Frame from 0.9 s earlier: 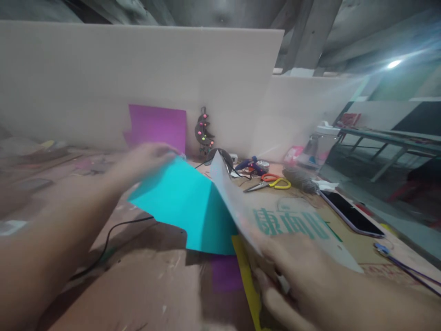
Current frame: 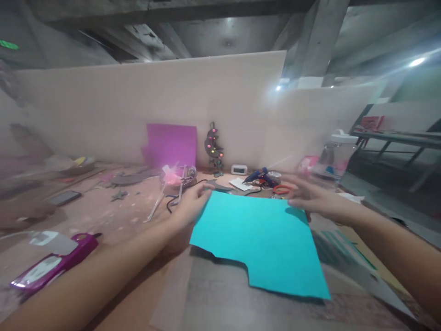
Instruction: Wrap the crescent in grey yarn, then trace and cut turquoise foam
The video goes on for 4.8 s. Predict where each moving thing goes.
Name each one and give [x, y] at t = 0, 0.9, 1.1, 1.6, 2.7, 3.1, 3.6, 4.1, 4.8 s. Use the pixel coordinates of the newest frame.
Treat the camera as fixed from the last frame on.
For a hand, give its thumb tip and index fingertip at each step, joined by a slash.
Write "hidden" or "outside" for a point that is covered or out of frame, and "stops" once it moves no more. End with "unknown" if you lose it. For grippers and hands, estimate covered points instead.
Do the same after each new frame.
turquoise foam sheet: [258, 239] [254, 235] [254, 235] [247, 239] [242, 231] [244, 230] [246, 234] stops
lilac pen: hidden [209, 181] [230, 218] [277, 221] [316, 240] [316, 240] [320, 244] [316, 241] [314, 241]
left hand: [212, 190]/[214, 189] [207, 194]/[202, 198] [235, 217]/[229, 232] [229, 231]/[227, 208] [218, 212]/[222, 214] [230, 234]/[232, 218] stops
right hand: [286, 196]/[277, 179] [285, 200]/[280, 189] [269, 224]/[255, 210] [274, 205]/[259, 223] [275, 236]/[279, 242] [275, 238]/[286, 248] [275, 243]/[289, 249] stops

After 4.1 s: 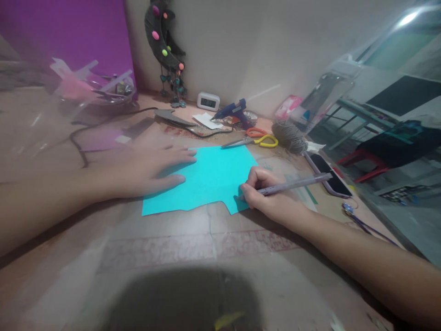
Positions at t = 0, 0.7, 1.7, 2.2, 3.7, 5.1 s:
lilac pen: [289, 185] [286, 186] [280, 182] [287, 178] [284, 179] [301, 164]
right hand: [241, 187]/[253, 193] [238, 188]/[251, 194] [238, 192]/[252, 199] [242, 182]/[256, 189] [242, 184]/[256, 190] [254, 162]/[262, 172]

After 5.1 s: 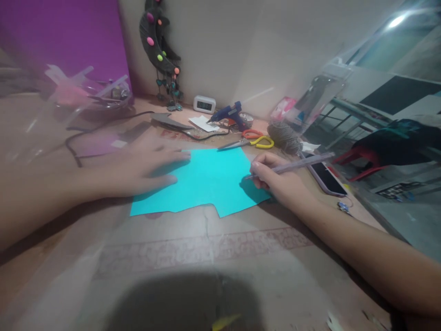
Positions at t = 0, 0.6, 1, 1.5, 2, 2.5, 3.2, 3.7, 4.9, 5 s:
lilac pen: [295, 165] [286, 181] [283, 183] [280, 182] [278, 182] [275, 184] [277, 180] [278, 178] [281, 180] [281, 181]
left hand: [176, 179]/[187, 158] [179, 190]/[191, 175] stops
right hand: [249, 164]/[257, 173] [237, 183]/[250, 186] [240, 185]/[253, 190] [238, 186]/[251, 189] [239, 185]/[251, 188] [234, 187]/[249, 191] [240, 191]/[255, 194] [239, 182]/[252, 187] [245, 186]/[258, 191] [244, 187]/[257, 192]

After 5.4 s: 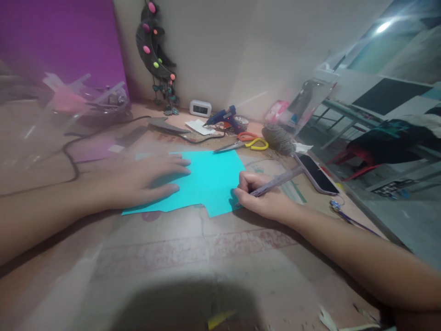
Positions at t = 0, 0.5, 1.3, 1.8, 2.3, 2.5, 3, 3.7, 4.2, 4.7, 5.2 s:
turquoise foam sheet: [193, 181] [188, 183] [193, 193] [182, 184] [182, 184] [182, 184] [182, 184] [182, 184] [182, 184] [182, 184] [180, 181]
lilac pen: [272, 183] [284, 164] [280, 179] [276, 185] [278, 196] [284, 205] [257, 221] [248, 221] [251, 222] [240, 213] [244, 233]
left hand: [175, 191]/[186, 174] [171, 180]/[179, 173] [176, 203]/[191, 185] [152, 146]/[160, 144] [162, 140]/[165, 137] [238, 193]/[240, 197] [202, 200]/[213, 180] [200, 196]/[213, 187] [200, 198]/[214, 188] stops
right hand: [235, 192]/[251, 197] [243, 163]/[248, 173] [239, 173]/[241, 180] [239, 173]/[233, 174] [242, 172]/[234, 172] [237, 192]/[234, 181] [237, 203]/[228, 204] [228, 198]/[220, 203] [229, 198]/[221, 204] [230, 194]/[224, 197] [225, 210]/[221, 216]

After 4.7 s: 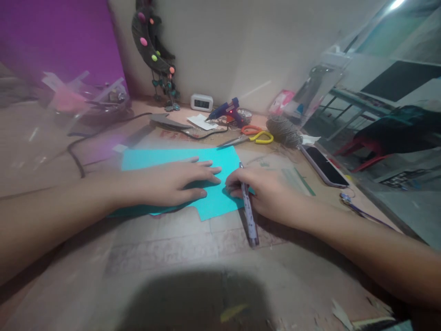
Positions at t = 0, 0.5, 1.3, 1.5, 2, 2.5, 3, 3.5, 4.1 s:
lilac pen: [248, 209] [252, 229] [253, 228] [265, 234] [257, 226] [253, 228] [254, 218] [261, 236] [259, 181]
left hand: [206, 195]/[219, 185] [208, 195]/[222, 187] [212, 200]/[227, 188] [212, 200]/[226, 187] [212, 200]/[226, 187] [211, 199]/[225, 187] [211, 199]/[225, 186] [211, 199]/[225, 186] [233, 259]/[254, 245]
right hand: [236, 190]/[231, 193] [233, 206]/[228, 212] [236, 201]/[229, 210] [236, 211]/[232, 219] [241, 200]/[232, 208] [236, 201]/[227, 209] [240, 195]/[232, 202] [241, 203]/[233, 212] [235, 168]/[239, 165]

